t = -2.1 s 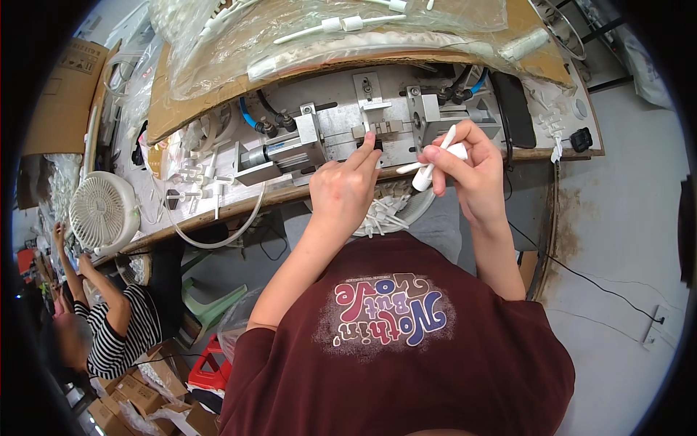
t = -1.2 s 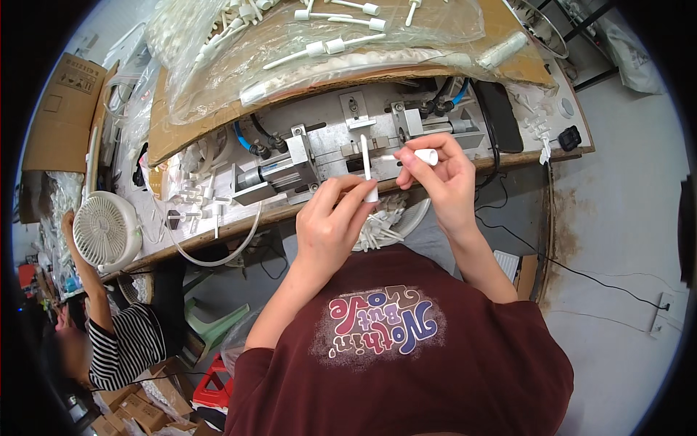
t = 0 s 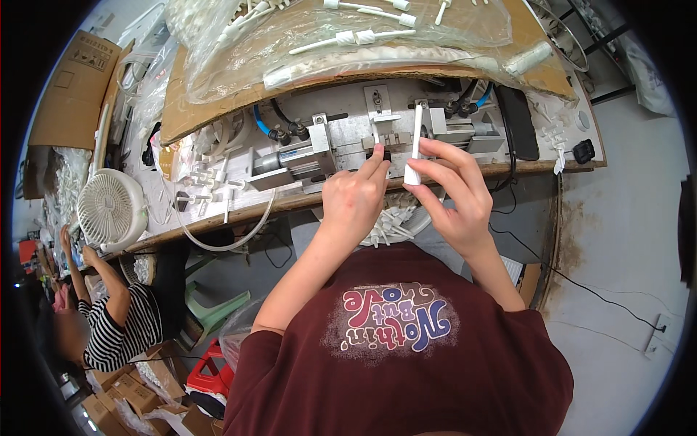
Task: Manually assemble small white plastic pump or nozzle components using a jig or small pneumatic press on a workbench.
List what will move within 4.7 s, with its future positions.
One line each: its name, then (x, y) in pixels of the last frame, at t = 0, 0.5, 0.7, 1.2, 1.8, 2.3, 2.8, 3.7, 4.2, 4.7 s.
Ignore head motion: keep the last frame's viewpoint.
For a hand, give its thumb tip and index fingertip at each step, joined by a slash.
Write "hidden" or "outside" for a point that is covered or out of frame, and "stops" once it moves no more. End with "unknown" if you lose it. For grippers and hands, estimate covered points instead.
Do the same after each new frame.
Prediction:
white plastic nozzle: (377, 138) (379, 153) (387, 208) hidden hidden hidden hidden hidden hidden hidden
white plastic nozzle: (415, 150) (403, 154) (390, 155) (377, 143) (374, 137) (380, 236) hidden hidden hidden hidden
white plastic basin of parts: (396, 219) (396, 219) (396, 219) (396, 219) (396, 219) (396, 219) (383, 214) (381, 212) (381, 218) (381, 218)
left hand: (381, 178)/(383, 166) (382, 192)/(382, 173) (386, 235)/(387, 216) (391, 236)/(389, 219) (376, 220)/(376, 214) (352, 234)/(348, 233) (335, 223)/(323, 208) (327, 216)/(315, 216) (329, 233)/(308, 209) (346, 237)/(338, 206)
right hand: (414, 185)/(415, 162) (406, 186)/(407, 164) (397, 187)/(396, 169) (387, 180)/(384, 167) (386, 178)/(385, 166) (385, 248)/(379, 233) (409, 233)/(407, 229) (375, 232)/(361, 218) (371, 230)/(361, 212) (373, 39)/outside

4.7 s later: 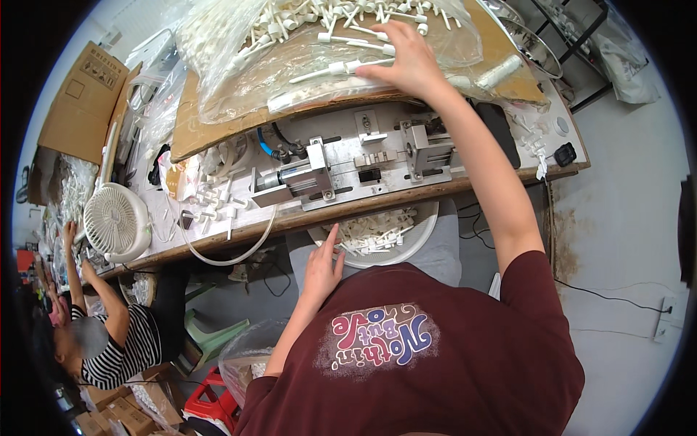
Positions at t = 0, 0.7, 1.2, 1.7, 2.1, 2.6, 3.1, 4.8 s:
white plastic nozzle: (367, 64) (365, 54) (375, 55) (400, 66) (368, 160) (385, 188) (368, 163) hidden
white plastic nozzle: (375, 47) (367, 48) (378, 52) (398, 62) (362, 163) (373, 204) (332, 191) (367, 159)
white plastic nozzle: (370, 32) (369, 44) (374, 48) (397, 60) (354, 162) (358, 186) (316, 197) (319, 177)
left hand: (343, 256)/(335, 226) (353, 256)/(358, 238) (355, 246)/(363, 225) (363, 181)/(364, 150) (360, 151)/(376, 140) (364, 177)/(381, 178) (324, 180)/(351, 192) (322, 179)/(328, 163)
right hand: (361, 69)/(374, 28) (356, 61)/(350, 46) (365, 61)/(355, 35) (384, 75)/(387, 47) (375, 192)/(367, 150) (389, 222)/(385, 191) (378, 195)/(375, 183) (380, 196)/(376, 184)

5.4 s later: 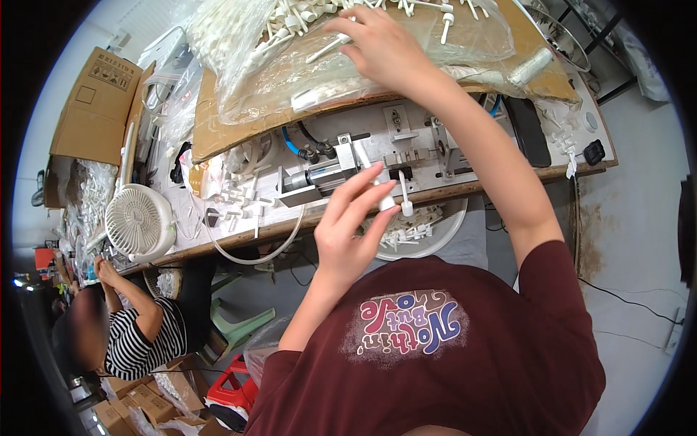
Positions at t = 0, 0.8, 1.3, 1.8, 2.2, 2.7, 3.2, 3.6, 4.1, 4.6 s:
white plastic nozzle: (376, 182) (403, 158) (402, 160) hidden hidden hidden hidden hidden hidden hidden
white plastic nozzle: (332, 47) (424, 79) (436, 189) (407, 180) (402, 157) (401, 157) (411, 218) hidden hidden hidden
white plastic nozzle: (352, 33) (412, 70) (425, 178) (456, 133) (457, 147) (426, 179) (403, 157) (405, 170) hidden hidden
clear plastic bag of white parts: (294, 38) (294, 38) (294, 38) (294, 38) (294, 38) (294, 38) (294, 38) (294, 38) (294, 38) outside
left hand: (395, 208)/(391, 181) (409, 196)/(411, 178) (411, 191)/(418, 176) (412, 206)/(410, 185) (410, 195)/(411, 178) (408, 196)/(409, 181) (417, 253)/(416, 228) (395, 220)/(394, 198) (268, 109)/(244, 79) (283, 39)/(214, 39)
right hand: (344, 40)/(340, 27) (417, 88)/(412, 65) (441, 203)/(431, 181) (457, 157)/(456, 139) (454, 170)/(454, 150) (436, 204)/(435, 187) (417, 193)/(413, 185) (408, 191)/(409, 174) outside unknown

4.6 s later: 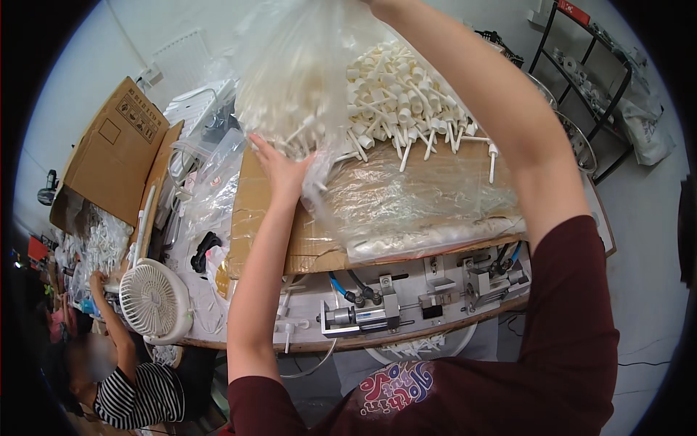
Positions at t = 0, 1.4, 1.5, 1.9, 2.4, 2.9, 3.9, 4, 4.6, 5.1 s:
clear plastic bag of white parts: (332, 93) (386, 136) (382, 134) (369, 141) (399, 205) stops
white plastic basin of parts: (420, 342) (420, 342) (420, 342) (420, 342) (413, 337) (413, 338) (441, 378) stops
white plastic nozzle: hidden hidden hidden hidden hidden hidden (466, 206) (466, 208) (495, 264) (446, 317)
left hand: (316, 153)/(246, 136) (383, 234)/(380, 189) (404, 241)/(412, 199) (434, 350)/(450, 336) (401, 363)/(400, 362) (402, 375)/(405, 369) (431, 377)/(438, 367) (431, 376)/(438, 367) (468, 274)/(475, 262) (444, 189)/(442, 188)
right hand: outside (429, 201)/(410, 178) (426, 157)/(408, 140) (423, 70)/(413, 40) (446, 356)/(446, 353) (415, 357)/(405, 345) (466, 195)/(462, 183) (468, 195)/(464, 182) (490, 261)/(489, 239) (440, 320)/(441, 315)

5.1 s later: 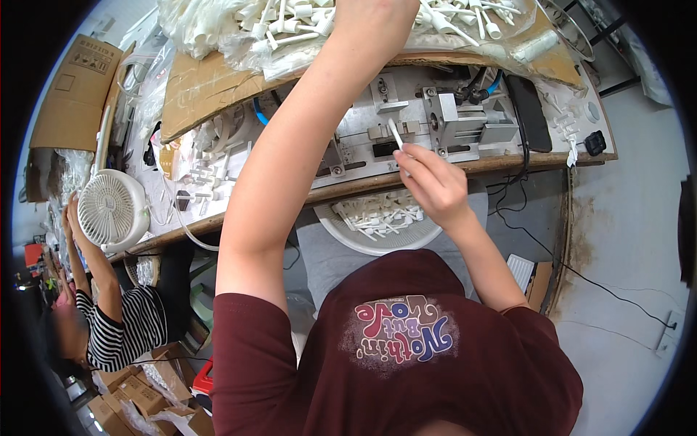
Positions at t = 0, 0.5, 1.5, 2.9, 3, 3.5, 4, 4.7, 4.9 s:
white plastic nozzle: (399, 142) (384, 132) (389, 154) hidden hidden hidden hidden hidden hidden
white plastic nozzle: hidden hidden (377, 106) (387, 143) (393, 164) hidden hidden hidden hidden
white plastic nozzle: hidden hidden hidden (467, 16) (451, 63) (398, 182) (385, 143) (384, 144) hidden
white plastic nozzle: hidden hidden hidden (471, 19) (454, 67) (406, 198) (447, 162) (428, 170) (403, 156)
white plastic nozzle: hidden hidden hidden (473, 21) (456, 69) (409, 201) (447, 165) (443, 182) (446, 176)
left hand: (391, 10)/(389, 11) (403, 12)/(399, 13) (375, 148)/(381, 117) (389, 180)/(392, 161) (398, 194)/(398, 171) (390, 184)/(397, 163) (393, 183)/(393, 164) (418, 203)/(419, 168) (401, 193)/(402, 169)
right hand: (403, 166)/(401, 153) (390, 172)/(388, 156) (409, 99)/(416, 76) (475, 38)/(471, 19) (458, 81)/(450, 55) (419, 187)/(408, 175) (448, 159)/(442, 139) (441, 167)/(428, 149) (432, 155)/(427, 139)

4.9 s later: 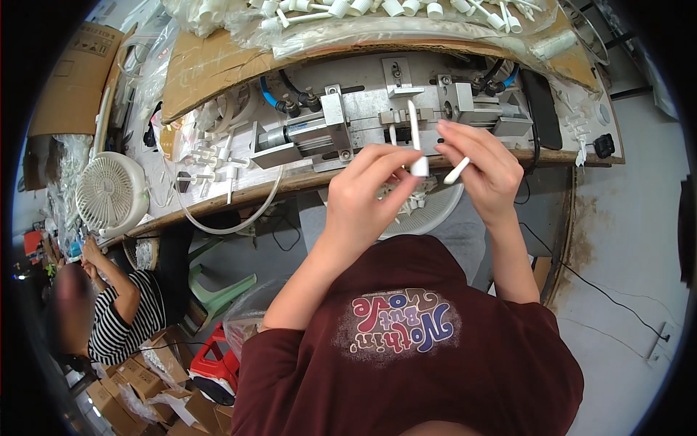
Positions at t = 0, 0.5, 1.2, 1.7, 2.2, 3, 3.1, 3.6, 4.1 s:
white plastic nozzle: (416, 144) (396, 117) hidden hidden hidden hidden hidden hidden hidden
white plastic nozzle: (460, 168) (487, 137) (397, 133) (397, 115) (397, 114) hidden hidden hidden hidden
white plastic nozzle: hidden hidden hidden hidden (428, 7) (404, 154) (415, 163) (443, 136) (397, 117)
white plastic nozzle: hidden hidden hidden hidden hidden (414, 107) (411, 115) (395, 154) (362, 167)
white plastic nozzle: hidden hidden hidden hidden hidden (394, 114) (392, 122) (379, 145) (344, 161)
left hand: (412, 181)/(414, 157) (400, 162)/(404, 143) (402, 168)/(405, 142) (402, 161)/(404, 142) (402, 161)/(404, 142) (385, 107)/(424, 106) (385, 115)/(420, 114) (396, 151)/(409, 145) (362, 162)/(377, 160)
right hand: (446, 144)/(442, 128) (491, 137)/(471, 148) (440, 73)/(428, 63) (407, 7)/outside (411, 11)/outside (413, 154)/(405, 125) (417, 159)/(407, 131) (429, 141)/(443, 141) (401, 165)/(397, 142)

